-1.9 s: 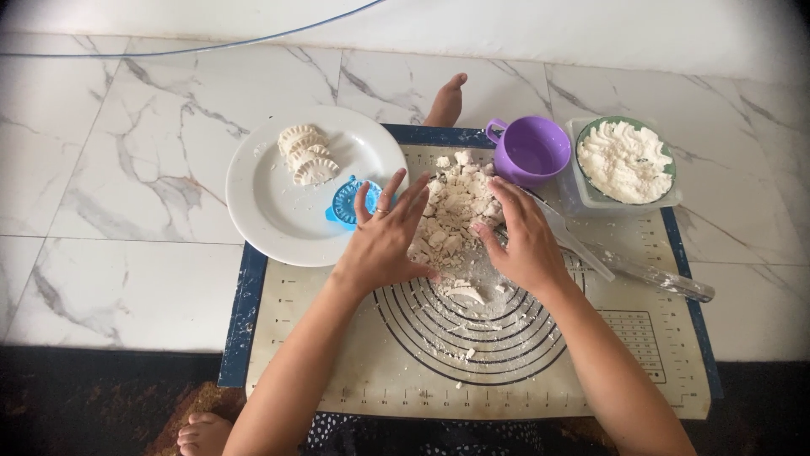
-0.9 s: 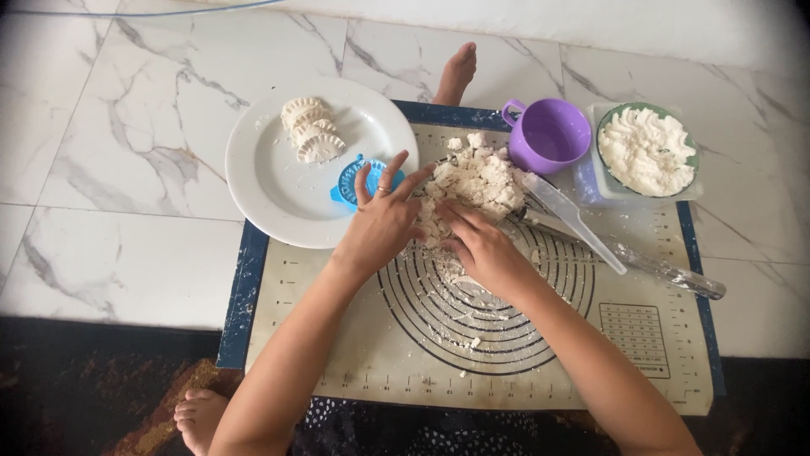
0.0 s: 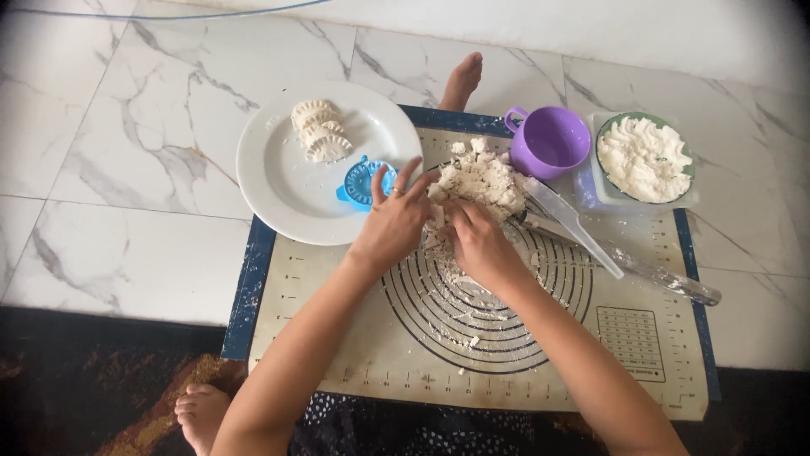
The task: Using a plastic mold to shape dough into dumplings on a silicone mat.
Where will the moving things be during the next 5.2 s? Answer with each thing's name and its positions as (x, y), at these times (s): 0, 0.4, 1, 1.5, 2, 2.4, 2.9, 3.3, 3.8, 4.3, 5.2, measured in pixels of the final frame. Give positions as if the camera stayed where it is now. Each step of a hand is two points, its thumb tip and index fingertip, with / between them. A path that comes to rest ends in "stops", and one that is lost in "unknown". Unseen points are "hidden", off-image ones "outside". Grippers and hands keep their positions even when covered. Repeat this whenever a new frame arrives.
left hand: (430, 215)/(421, 215) (428, 213)/(418, 211) (426, 247)/(427, 235) (414, 280)/(424, 167) (405, 237)/(398, 150) (391, 217)/(416, 168) (383, 222)/(411, 208) (377, 186)/(393, 155) (381, 174)/(383, 151) (397, 183)/(395, 159) (436, 253)/(430, 200)
right hand: (449, 226)/(443, 204) (455, 223)/(445, 208) (455, 238)/(438, 209) (432, 246)/(431, 203) (443, 225)/(439, 204) (461, 222)/(451, 204) (444, 230)/(442, 220) (401, 235)/(416, 199) (396, 235)/(417, 195) (420, 242)/(411, 229) (449, 236)/(462, 214)

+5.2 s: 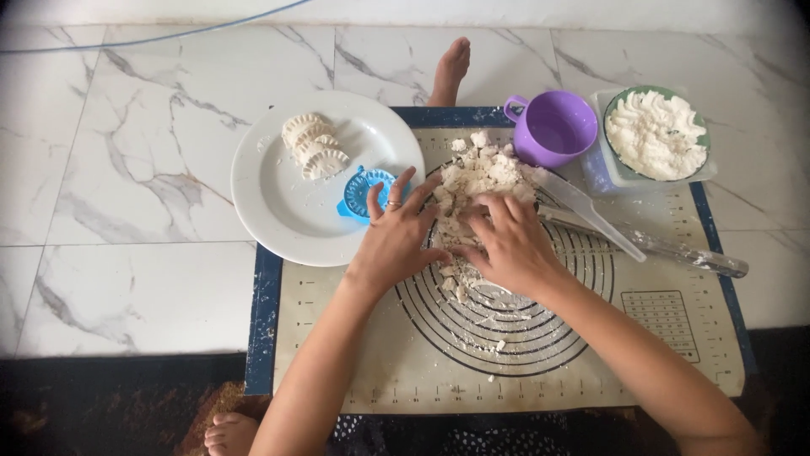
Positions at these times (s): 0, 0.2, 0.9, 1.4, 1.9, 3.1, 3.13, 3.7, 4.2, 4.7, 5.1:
pile of crumbly dough pieces: (481, 186) (485, 184) (488, 187) (486, 193) (487, 204) (487, 189) stops
left hand: (447, 265)/(434, 211) (447, 267)/(440, 212) (447, 237)/(445, 228) (449, 240)/(443, 239) (457, 322)/(454, 198) (497, 296)/(475, 206) (495, 293)/(475, 206) (476, 266)/(471, 234) (459, 235)/(449, 215) (462, 263)/(437, 192) (441, 224)/(436, 170)
right hand: (458, 245)/(469, 221) (462, 254)/(465, 224) (460, 238)/(459, 225) (468, 242)/(457, 233) (492, 243)/(486, 229) (503, 266)/(488, 235) (503, 265)/(488, 235) (499, 249)/(480, 235) (501, 234)/(490, 217) (502, 233)/(498, 214) (496, 261)/(494, 227)

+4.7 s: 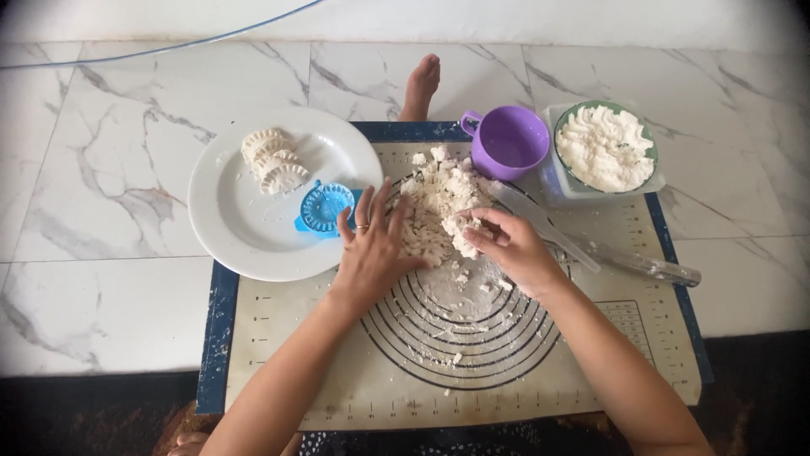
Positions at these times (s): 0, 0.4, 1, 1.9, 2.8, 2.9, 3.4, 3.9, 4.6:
small lump of white dough: (463, 233) (469, 242) (442, 264) (444, 272) (441, 263) (442, 262) (438, 273) (454, 276) (457, 274)
left hand: (430, 267)/(405, 196) (411, 228)/(404, 174) (445, 288)/(426, 251) (442, 287)/(440, 257) (438, 260)/(436, 257) (437, 259)/(435, 256) (445, 290)/(432, 261) (452, 291)/(444, 262) (448, 274)/(444, 270)
right hand: (466, 237)/(465, 218) (458, 266)/(460, 231) (456, 283)/(444, 249) (464, 279)/(451, 263) (462, 262)/(447, 252) (463, 258)/(448, 250) (477, 281)/(446, 264) (477, 291)/(459, 268) (473, 276)/(460, 273)

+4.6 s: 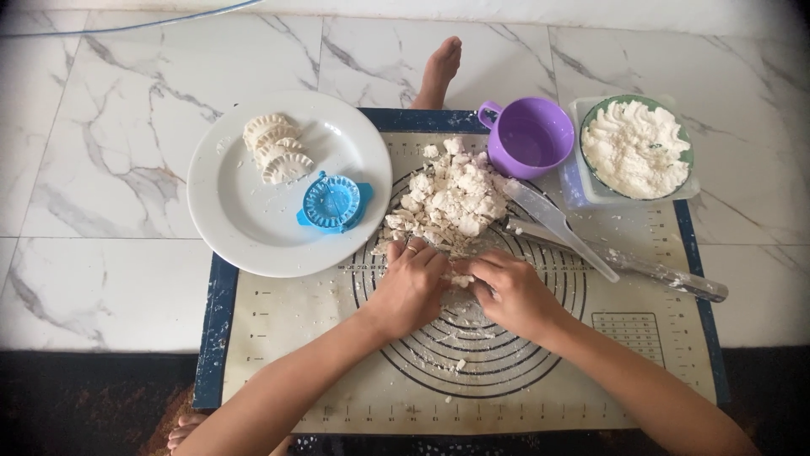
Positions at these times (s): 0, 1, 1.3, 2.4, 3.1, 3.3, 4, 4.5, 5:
small lump of white dough: (459, 277) (464, 276) (465, 269) (471, 274) (462, 270) (457, 260) (436, 221) (423, 241) (425, 250)
left hand: (450, 277)/(445, 273) (453, 280)/(448, 263) (453, 272)/(447, 258) (452, 276)/(450, 265) (455, 275)/(458, 256) (456, 270)/(458, 255) (407, 215)/(434, 204) (393, 202)/(446, 207) (425, 227)/(449, 216)
right hand: (476, 280)/(462, 277) (515, 156)/(511, 150) (534, 159)/(525, 152) (467, 267)/(456, 259) (456, 263)/(448, 267) (452, 259)/(440, 258) (457, 230)/(437, 204) (445, 256)/(430, 221) (445, 252)/(437, 244)

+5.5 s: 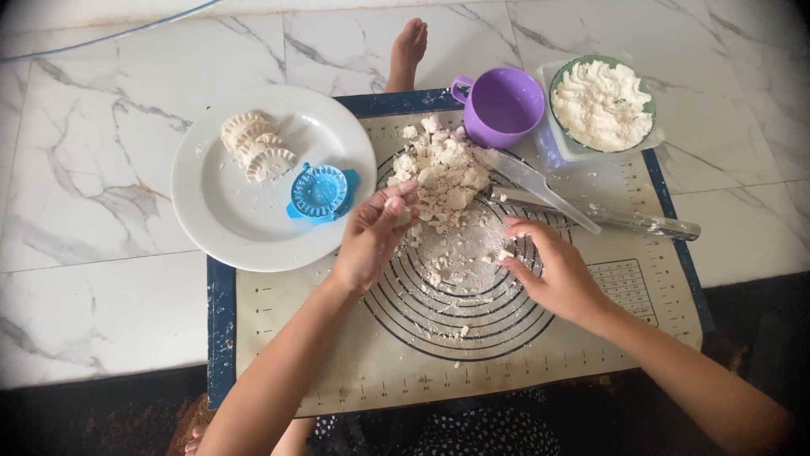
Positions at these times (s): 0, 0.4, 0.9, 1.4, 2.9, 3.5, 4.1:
small lump of white dough: (397, 208) (386, 201) (375, 197) (358, 190) (351, 191) (348, 191) (340, 190)
left hand: (398, 199)/(414, 182) (387, 191)/(398, 173) (377, 188)/(387, 164) (358, 184)/(370, 158) (355, 180)/(358, 155) (352, 183)/(356, 157) (343, 181)/(351, 152)
right hand: (510, 261)/(506, 230) (434, 274)/(429, 228) (423, 324)/(405, 244) (430, 372)/(417, 290) (396, 179)/(409, 176) (400, 169)/(415, 179) (391, 162)/(408, 171)

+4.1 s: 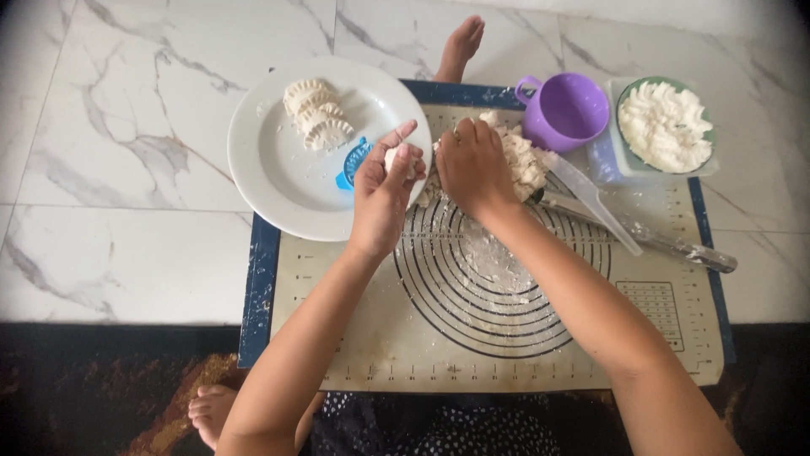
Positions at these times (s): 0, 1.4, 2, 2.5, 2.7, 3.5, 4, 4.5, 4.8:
right hand: (443, 142)/(456, 153) (436, 158)/(431, 145) (448, 153)/(441, 150) (450, 179)/(446, 168) (456, 170)/(450, 165) (489, 222)/(480, 166) (459, 206)/(458, 138) (442, 217)/(445, 143) (432, 189)/(437, 150)

